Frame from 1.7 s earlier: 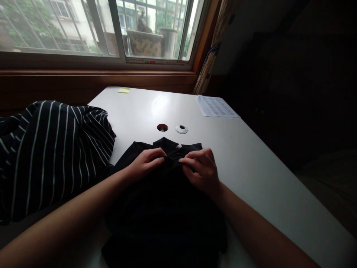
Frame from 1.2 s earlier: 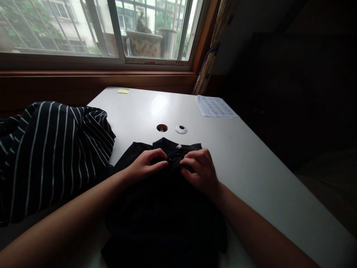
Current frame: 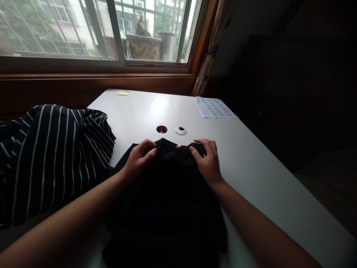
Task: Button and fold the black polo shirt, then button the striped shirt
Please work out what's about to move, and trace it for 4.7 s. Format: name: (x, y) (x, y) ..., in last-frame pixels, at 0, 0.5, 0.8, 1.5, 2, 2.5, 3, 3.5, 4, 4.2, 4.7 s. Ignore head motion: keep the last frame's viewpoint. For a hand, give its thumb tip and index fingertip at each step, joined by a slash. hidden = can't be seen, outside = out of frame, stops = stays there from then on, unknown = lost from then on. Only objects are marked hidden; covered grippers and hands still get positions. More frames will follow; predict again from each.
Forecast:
left hand: (158, 149)/(157, 149) (158, 150)/(158, 149) (159, 151)/(161, 147) (170, 176)/(173, 174) (169, 173)/(170, 171) (166, 171)/(169, 171) (166, 171)/(169, 171) (167, 172)/(171, 172) (145, 138)/(150, 138) (149, 150)/(152, 145) (147, 141)/(152, 140)
right hand: (193, 148)/(195, 141) (197, 148)/(194, 142) (197, 148)/(194, 144) (207, 144)/(205, 142) (207, 145)/(204, 142) (207, 145)/(204, 143) (207, 145)/(204, 143) (207, 145)/(204, 143) (209, 145)/(204, 143) (212, 145)/(204, 139) (198, 149)/(197, 136)

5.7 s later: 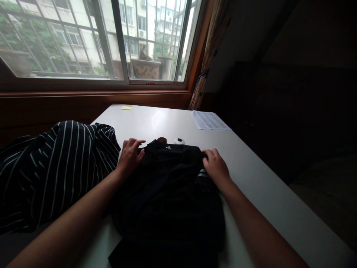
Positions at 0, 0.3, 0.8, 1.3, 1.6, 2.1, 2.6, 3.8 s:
left hand: (143, 149)/(146, 143) (151, 158)/(156, 151) (149, 144)/(152, 141) (148, 142)/(149, 134) (161, 157)/(157, 139) (162, 163)/(161, 158) (163, 166)/(167, 156) (161, 168)/(169, 160)
right hand: (206, 158)/(201, 152) (201, 160)/(199, 150) (193, 162)/(185, 155) (201, 156)/(197, 150) (200, 157)/(196, 150) (181, 173)/(174, 159) (175, 179)/(167, 168) (180, 170)/(172, 158)

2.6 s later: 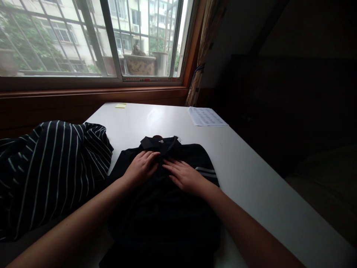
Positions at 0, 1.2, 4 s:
black polo shirt: (163, 203) (164, 203) (36, 181)
left hand: (157, 165)/(162, 154) (156, 167)/(163, 159) (81, 141)/(84, 127)
right hand: (170, 178)/(162, 167) (175, 168)/(166, 156) (181, 169)/(174, 167)

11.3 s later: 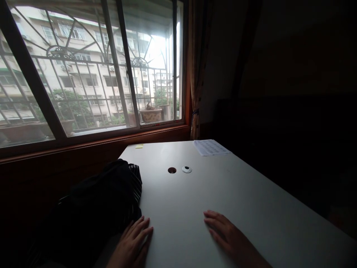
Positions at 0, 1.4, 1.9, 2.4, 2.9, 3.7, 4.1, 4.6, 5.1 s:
left hand: (147, 243)/(155, 229) (146, 244)/(153, 231) (148, 248)/(155, 230) (180, 234)/(180, 200) (177, 230)/(178, 200) unknown
right hand: (210, 230)/(204, 222) (213, 232)/(204, 224) (211, 239)/(201, 224) (199, 236)/(187, 202) (188, 232)/(179, 201) unknown

